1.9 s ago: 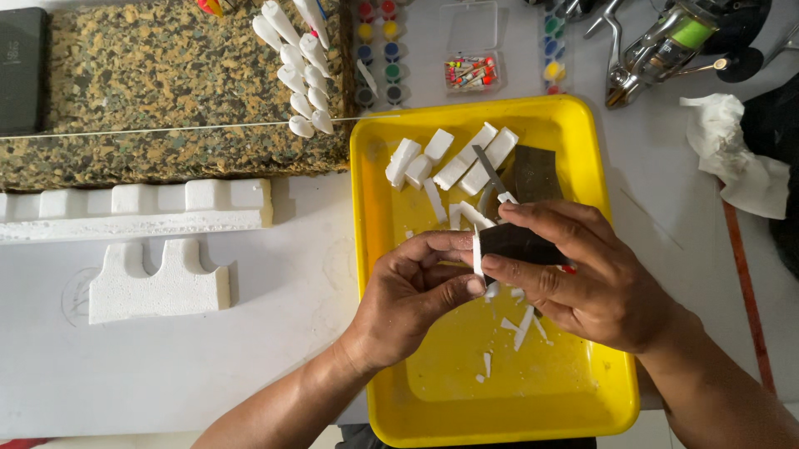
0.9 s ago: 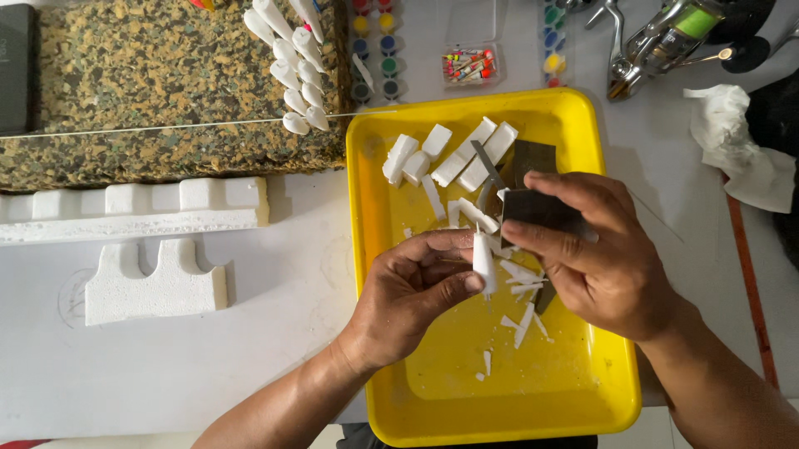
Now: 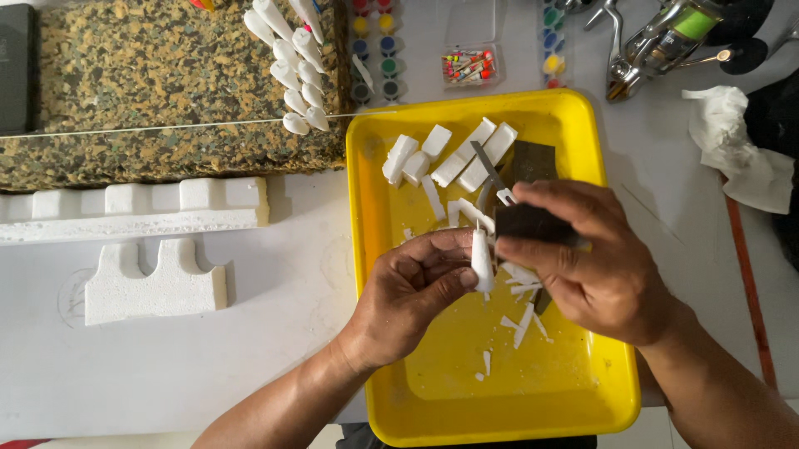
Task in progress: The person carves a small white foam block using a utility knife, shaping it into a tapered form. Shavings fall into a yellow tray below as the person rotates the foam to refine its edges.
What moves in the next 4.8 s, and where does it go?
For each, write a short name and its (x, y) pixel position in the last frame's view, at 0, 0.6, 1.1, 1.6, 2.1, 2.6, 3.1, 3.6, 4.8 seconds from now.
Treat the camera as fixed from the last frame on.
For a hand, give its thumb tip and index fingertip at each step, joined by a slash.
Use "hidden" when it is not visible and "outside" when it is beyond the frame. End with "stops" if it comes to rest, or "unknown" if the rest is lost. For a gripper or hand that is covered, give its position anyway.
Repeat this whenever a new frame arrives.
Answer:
flat black sanding pad: (537, 227) (525, 230) (530, 221) (532, 225) (530, 233) (536, 214) (523, 240) (512, 243) (518, 238)
left hand: (471, 278)/(478, 240) (470, 277)/(476, 239) (471, 278)/(478, 242) (470, 276)/(478, 238) (470, 274)/(481, 240) (471, 275)/(479, 244) (474, 277)/(478, 244) (472, 281)/(475, 246) (476, 288)/(474, 261)
right hand: (536, 245)/(506, 242) (538, 240)/(493, 244) (527, 242)/(500, 228) (528, 245)/(503, 235) (527, 251)/(499, 247) (541, 231)/(507, 223) (522, 256)/(495, 255) (524, 252)/(484, 262) (517, 253)/(488, 251)

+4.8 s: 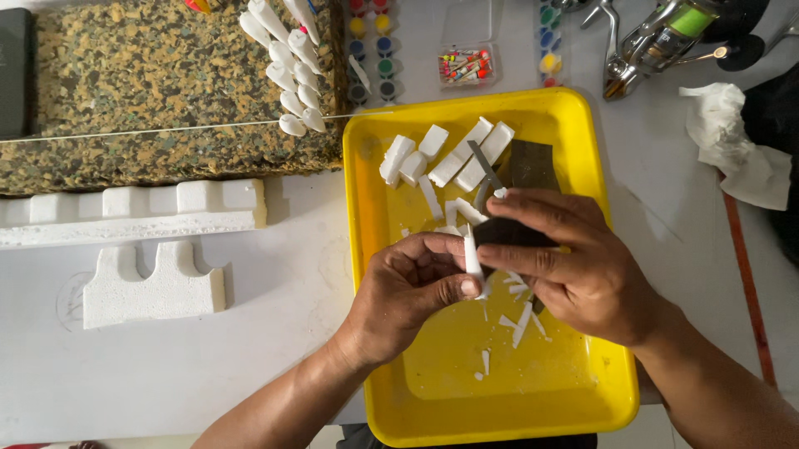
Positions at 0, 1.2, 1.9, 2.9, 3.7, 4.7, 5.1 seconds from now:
flat black sanding pad: (516, 237) (507, 250) (524, 233) (510, 261) (509, 252) (534, 229) (514, 254)
left hand: (473, 287)/(472, 260) (468, 274)/(469, 242) (463, 271)/(472, 240) (479, 299)/(477, 268) (479, 297)/(464, 264) (469, 282)/(465, 241) (473, 297)/(470, 251)
right hand: (515, 252)/(485, 250) (512, 265)/(484, 263) (517, 255)/(496, 247) (511, 276)/(489, 282) (513, 268)/(487, 268) (516, 252)/(513, 233) (514, 266)/(492, 270)

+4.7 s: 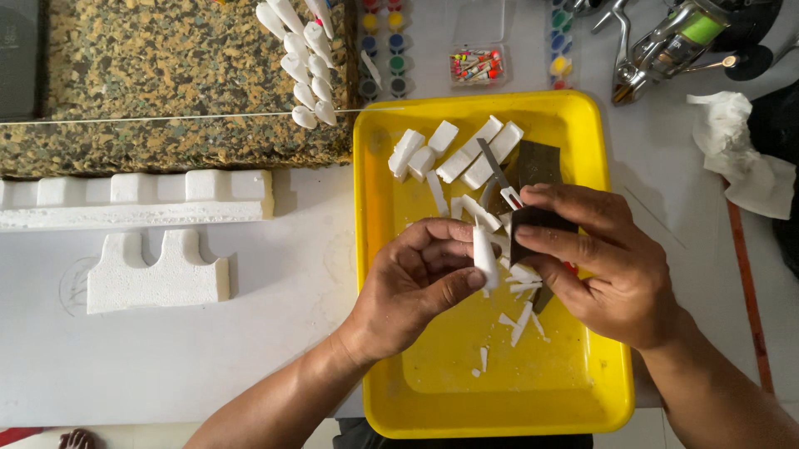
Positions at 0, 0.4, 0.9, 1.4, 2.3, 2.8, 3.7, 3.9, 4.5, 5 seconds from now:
flat black sanding pad: (543, 229) (522, 254) (522, 239) (540, 217) (545, 212) (542, 227) (518, 248) (532, 223) (534, 232) (509, 243)
right hand: (524, 252)/(522, 232) (522, 266)/(501, 268) (530, 249)/(496, 253) (532, 237)/(512, 222) (541, 224)/(519, 213) (538, 239)/(515, 232) (528, 258)/(497, 263) (525, 239)/(504, 229) (526, 249)/(508, 241) (536, 244)/(481, 256)

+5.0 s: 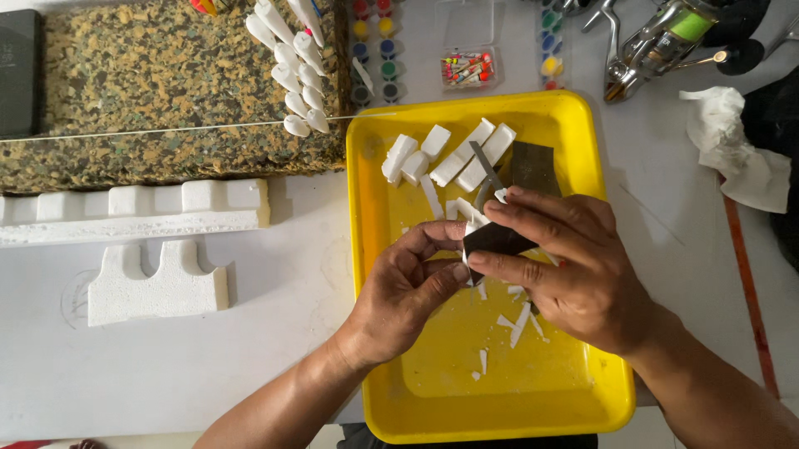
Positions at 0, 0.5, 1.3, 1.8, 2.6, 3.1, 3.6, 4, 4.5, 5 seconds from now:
tapered white foam piece on a thin stick: (468, 249) (471, 245) (475, 254) (475, 254) (468, 252) (493, 271) (502, 289) (498, 294) (503, 263) (544, 249)
flat black sanding pad: (501, 244) (501, 254) (509, 247) (521, 224) (581, 214) (537, 265) (546, 275) (541, 279) (579, 267) (626, 254)
left hand: (463, 269)/(467, 240) (460, 266)/(467, 236) (460, 267)/(477, 235) (463, 268)/(479, 234) (466, 274)/(477, 233) (489, 290)/(487, 259) (495, 306)/(494, 279) (492, 309)/(496, 288) (475, 282)/(465, 266) (506, 315)/(472, 308)
right hand: (528, 245)/(474, 258) (521, 262)/(481, 270) (524, 254)/(488, 264) (532, 229)/(496, 235) (560, 249)/(574, 171) (500, 281)/(490, 251) (501, 285)/(500, 262) (501, 288)/(498, 268) (531, 276)/(524, 250) (570, 269)/(564, 236)

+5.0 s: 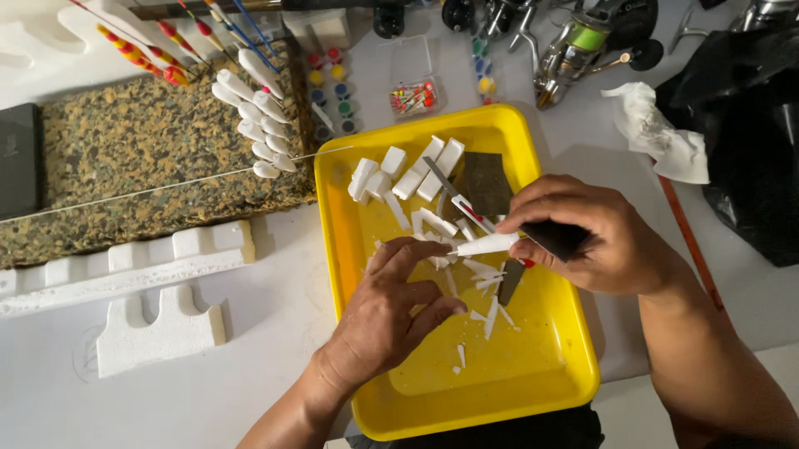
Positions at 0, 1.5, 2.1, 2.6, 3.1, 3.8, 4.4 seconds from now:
tapered white foam piece on a thin stick: (488, 244) (461, 275) (455, 286) (436, 264) (447, 266) (452, 273) (440, 260)
flat black sanding pad: (556, 238) (524, 251) (502, 244) (513, 251) (521, 251) (532, 228) (492, 242)
left hand: (463, 307)/(439, 306) (456, 297)/(461, 274) (449, 294)/(458, 265) (433, 277)/(431, 248) (447, 288)/(431, 266) (443, 300)/(452, 262) (437, 292)/(439, 237)
right hand: (514, 258)/(502, 230) (481, 255)/(478, 246) (463, 255)/(462, 242) (475, 296)/(467, 256) (477, 260)/(476, 251) (486, 272)/(486, 195) (475, 272)/(473, 234)

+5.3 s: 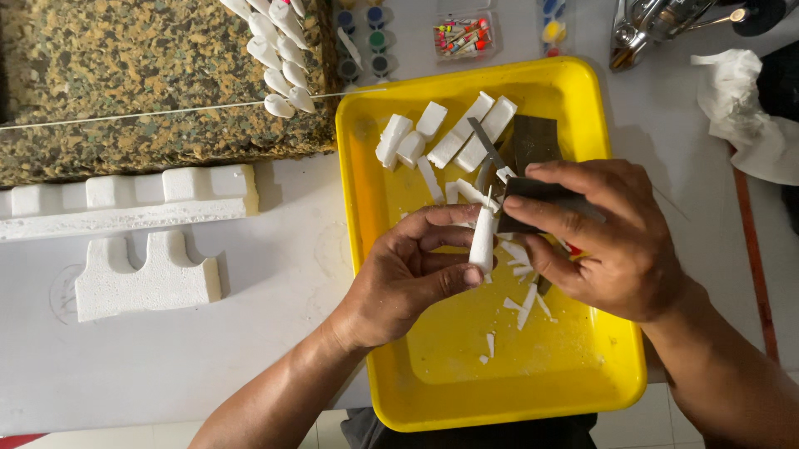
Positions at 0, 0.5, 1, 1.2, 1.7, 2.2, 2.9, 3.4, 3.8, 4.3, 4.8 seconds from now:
flat black sanding pad: (542, 206) (541, 209) (513, 229) (541, 193) (514, 227) (518, 210) (517, 212) (544, 181) (539, 184) (521, 219) (514, 228)
left hand: (477, 278)/(480, 214) (477, 272)/(478, 214) (474, 270)/(475, 211) (475, 268)/(476, 211) (474, 269)/(475, 209) (470, 264)/(479, 209) (468, 259)/(480, 208) (476, 267)/(482, 209) (481, 276)/(485, 217) (480, 278)/(479, 216) (468, 264)/(475, 221)
right hand: (522, 229)/(516, 202) (516, 241)/(514, 208) (517, 240)/(484, 235) (522, 213)/(513, 193) (522, 239)/(486, 237) (511, 224)/(489, 217) (521, 219)/(485, 223) (523, 206)/(517, 182) (530, 207)/(510, 188) (520, 237)/(494, 232) (517, 238)/(488, 241)

